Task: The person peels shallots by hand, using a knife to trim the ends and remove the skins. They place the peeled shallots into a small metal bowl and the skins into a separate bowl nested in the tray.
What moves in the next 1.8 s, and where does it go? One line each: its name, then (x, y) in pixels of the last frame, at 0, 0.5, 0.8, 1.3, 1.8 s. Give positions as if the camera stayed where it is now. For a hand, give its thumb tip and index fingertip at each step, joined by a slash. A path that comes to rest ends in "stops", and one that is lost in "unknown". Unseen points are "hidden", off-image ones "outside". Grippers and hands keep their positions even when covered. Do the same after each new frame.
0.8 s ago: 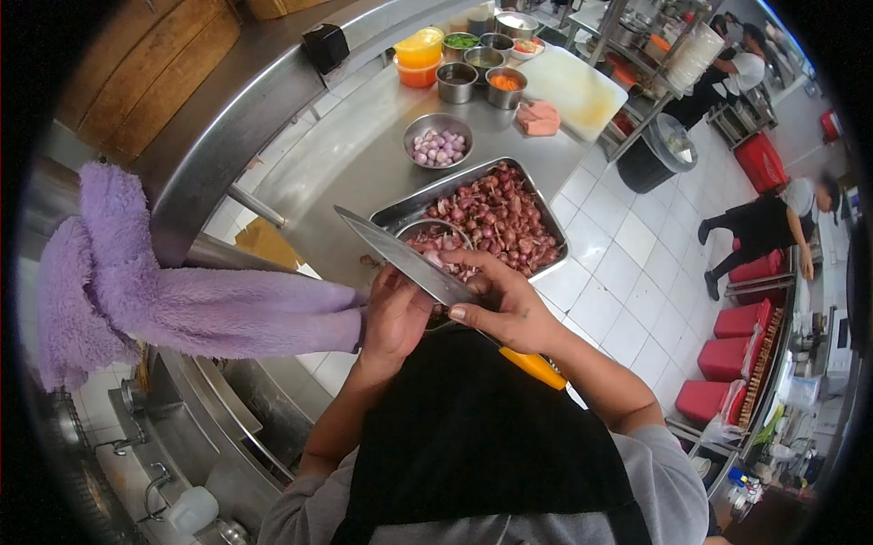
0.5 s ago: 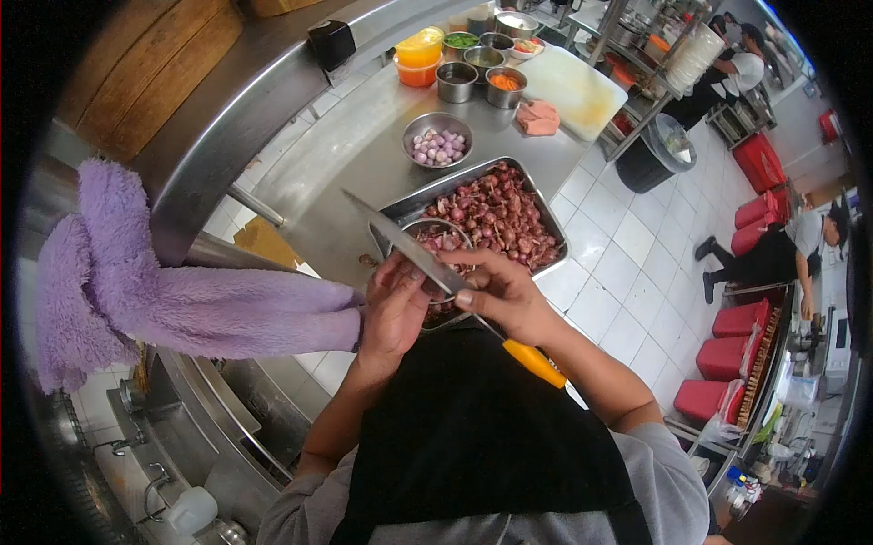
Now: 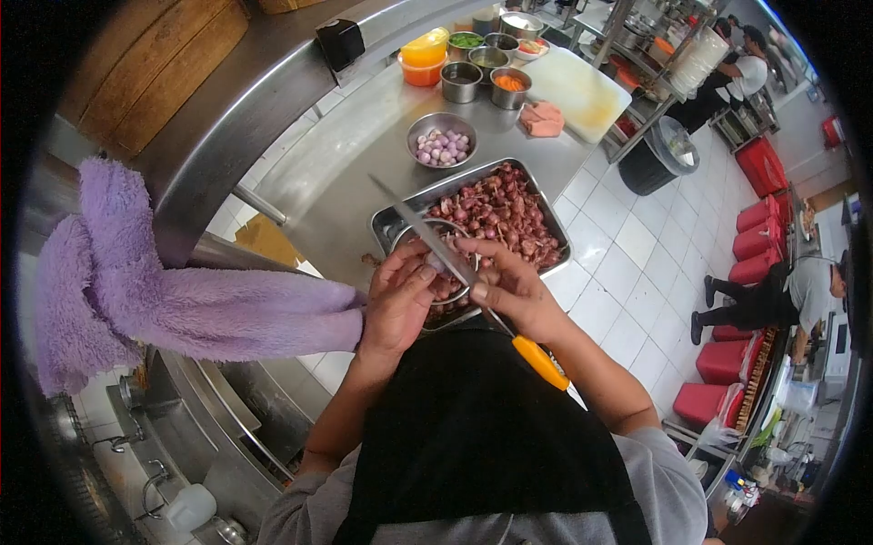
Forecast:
knife with yellow handle: (471, 282) (462, 287) (451, 296) (473, 272) (458, 288)
small purple shallot: (435, 268) (426, 274) (424, 264) (419, 257) hidden
left hand: (429, 269)/(432, 242) (425, 279)/(415, 240) (422, 274)/(410, 230) (416, 270)/(410, 235) (429, 275)/(427, 240)
right hand: (475, 286)/(462, 244) (470, 301)/(451, 257) (463, 315)/(447, 260) (480, 278)/(467, 240) (466, 310)/(458, 249)

